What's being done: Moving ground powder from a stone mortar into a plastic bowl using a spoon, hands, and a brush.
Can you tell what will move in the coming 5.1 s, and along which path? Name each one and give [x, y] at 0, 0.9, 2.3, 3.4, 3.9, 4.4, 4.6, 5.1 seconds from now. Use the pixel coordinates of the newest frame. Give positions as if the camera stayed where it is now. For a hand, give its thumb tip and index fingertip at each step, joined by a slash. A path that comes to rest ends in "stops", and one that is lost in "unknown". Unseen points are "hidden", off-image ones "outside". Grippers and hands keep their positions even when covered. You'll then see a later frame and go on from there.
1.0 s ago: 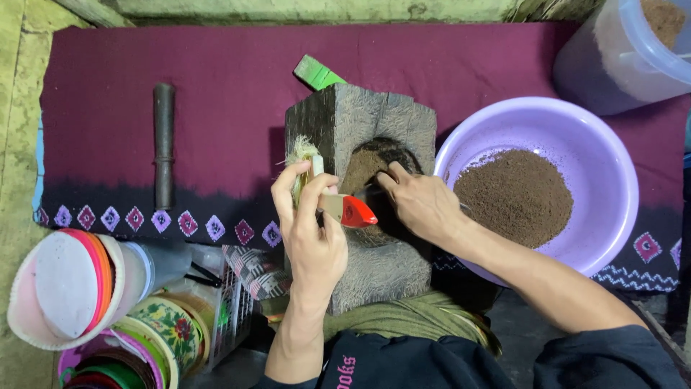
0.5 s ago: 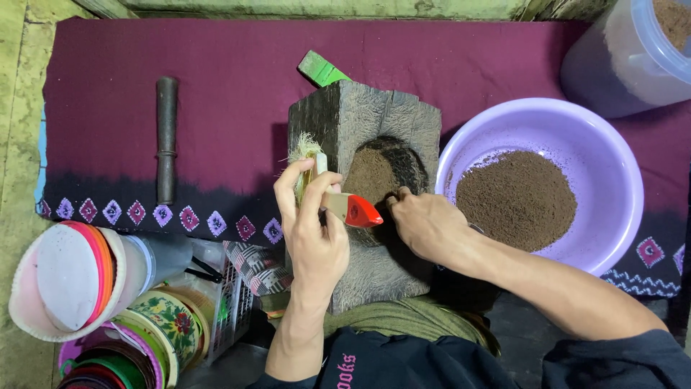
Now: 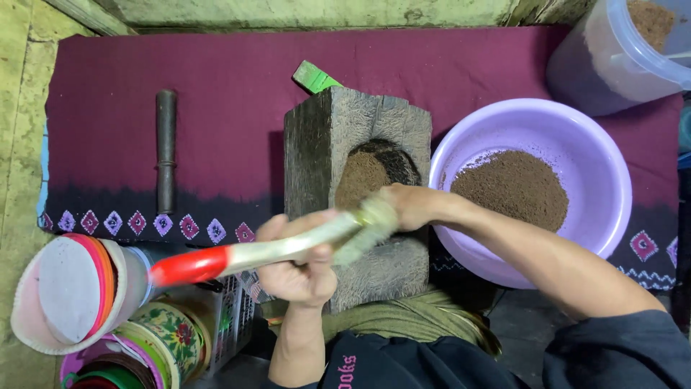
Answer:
brush with red-tipped handle: [279, 249] [447, 213] [556, 252] [526, 194] [511, 186] [498, 177] [494, 172] [494, 170]
metal spoon: [439, 209] [549, 221] hidden [537, 228] [566, 200] [514, 179] [508, 219] [528, 187]
left hand: [327, 241]/[279, 210] [433, 225]/[445, 213] [527, 270]/[546, 261] [508, 215]/[516, 202] [496, 206]/[505, 190] [482, 200]/[493, 181] [477, 194]/[489, 175] [475, 191]/[483, 175]
right hand: [378, 225]/[382, 225] [553, 228]/[552, 232] [546, 232]/[541, 227] [543, 231]/[537, 224] [579, 209]/[563, 197] [522, 186]/[507, 177] [522, 222]/[510, 216] [544, 192]/[536, 192]

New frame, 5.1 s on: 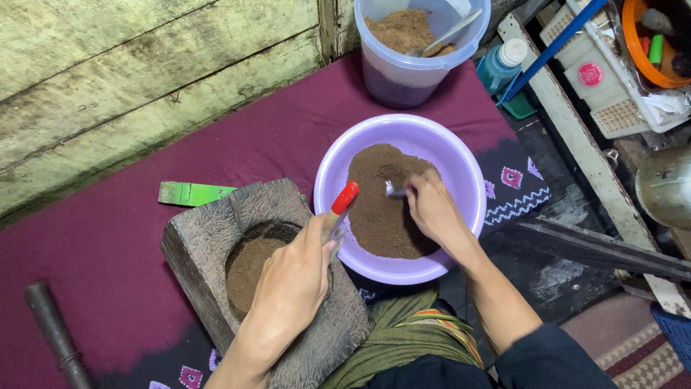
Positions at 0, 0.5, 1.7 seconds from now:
brush with red-tipped handle: [337, 217] [331, 219] outside
metal spoon: [396, 191] [418, 218] [242, 254]
left hand: [331, 245]/[333, 224] [332, 245]/[327, 229] [216, 383]/outside
right hand: [409, 190]/[405, 191] [423, 223]/[419, 218] [276, 247]/[259, 243]

